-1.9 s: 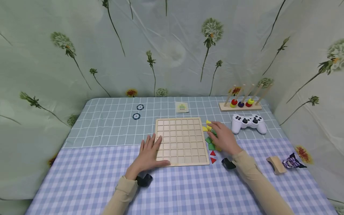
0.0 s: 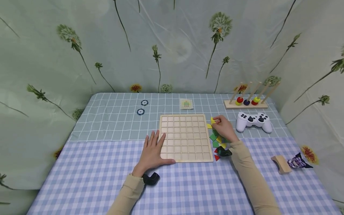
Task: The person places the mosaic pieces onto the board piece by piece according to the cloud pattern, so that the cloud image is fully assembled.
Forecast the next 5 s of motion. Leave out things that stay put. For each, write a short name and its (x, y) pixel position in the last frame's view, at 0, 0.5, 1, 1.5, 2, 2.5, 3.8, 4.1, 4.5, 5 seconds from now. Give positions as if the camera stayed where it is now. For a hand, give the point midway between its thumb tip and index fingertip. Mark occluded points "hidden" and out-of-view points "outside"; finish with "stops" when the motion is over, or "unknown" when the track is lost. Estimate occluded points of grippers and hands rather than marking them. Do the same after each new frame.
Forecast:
yellow mosaic piece: (213, 122) (186, 122) (177, 124) stops
orange square mosaic piece: hidden (225, 125) (225, 125) (225, 125) (225, 125) hidden (226, 125) (217, 121) (190, 122) (183, 123)
right hand: (212, 122) (185, 122) (176, 123) (176, 125) (177, 125) (211, 121) (225, 127) (215, 122) (189, 123) (181, 123)

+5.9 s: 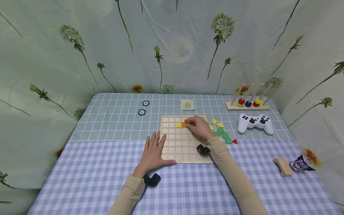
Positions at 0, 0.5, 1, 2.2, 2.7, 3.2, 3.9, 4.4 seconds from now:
yellow mosaic piece: (211, 128) (210, 127) (210, 127) (202, 123) (192, 124) stops
right hand: (184, 123) (203, 122) (209, 126) (201, 124) (190, 124) (189, 124) (201, 124) (218, 124)

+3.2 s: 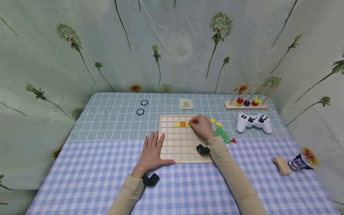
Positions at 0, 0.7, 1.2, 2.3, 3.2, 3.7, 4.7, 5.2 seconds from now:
yellow mosaic piece: (218, 124) (218, 124) (218, 124) (217, 120) (175, 127) (170, 131) stops
right hand: (188, 124) (200, 123) (217, 123) (215, 120) (174, 128) (169, 129) (172, 130) (195, 128)

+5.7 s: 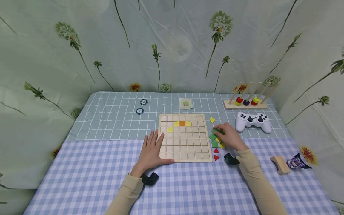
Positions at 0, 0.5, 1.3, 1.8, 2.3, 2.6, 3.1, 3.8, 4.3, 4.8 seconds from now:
green square mosaic piece: (215, 132) (216, 132) (194, 127) (176, 129) stops
green square mosaic piece: (212, 137) (212, 137) (212, 137) (212, 137) (212, 137) (212, 137) (213, 137) (213, 138) (211, 135) (191, 129)
right hand: (213, 132) (215, 133) (194, 129) (176, 129) (175, 129) (176, 129) (199, 129) (212, 139) (210, 136) (191, 130)

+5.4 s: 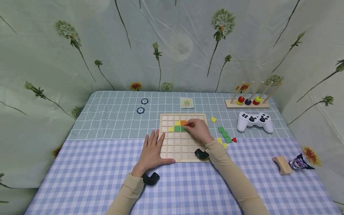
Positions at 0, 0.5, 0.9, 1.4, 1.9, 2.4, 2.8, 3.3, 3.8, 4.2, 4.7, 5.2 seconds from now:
green square mosaic piece: (216, 145) (216, 145) (216, 145) (216, 145) (217, 145) (209, 135) (195, 128) (190, 129) stops
right hand: (182, 127) (184, 128) (202, 130) (215, 143) (215, 147) (209, 137) (196, 128) (189, 127) (190, 129) (204, 121) (213, 122) (212, 124)

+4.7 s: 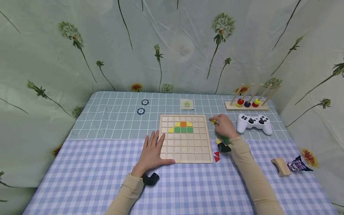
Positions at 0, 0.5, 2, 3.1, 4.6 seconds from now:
yellow mosaic piece: (213, 122) (211, 125) (197, 130) stops
yellow mosaic piece: (219, 141) (219, 141) hidden (219, 142) (186, 135)
right hand: (213, 123) (212, 126) (194, 129) (219, 140) (185, 137)

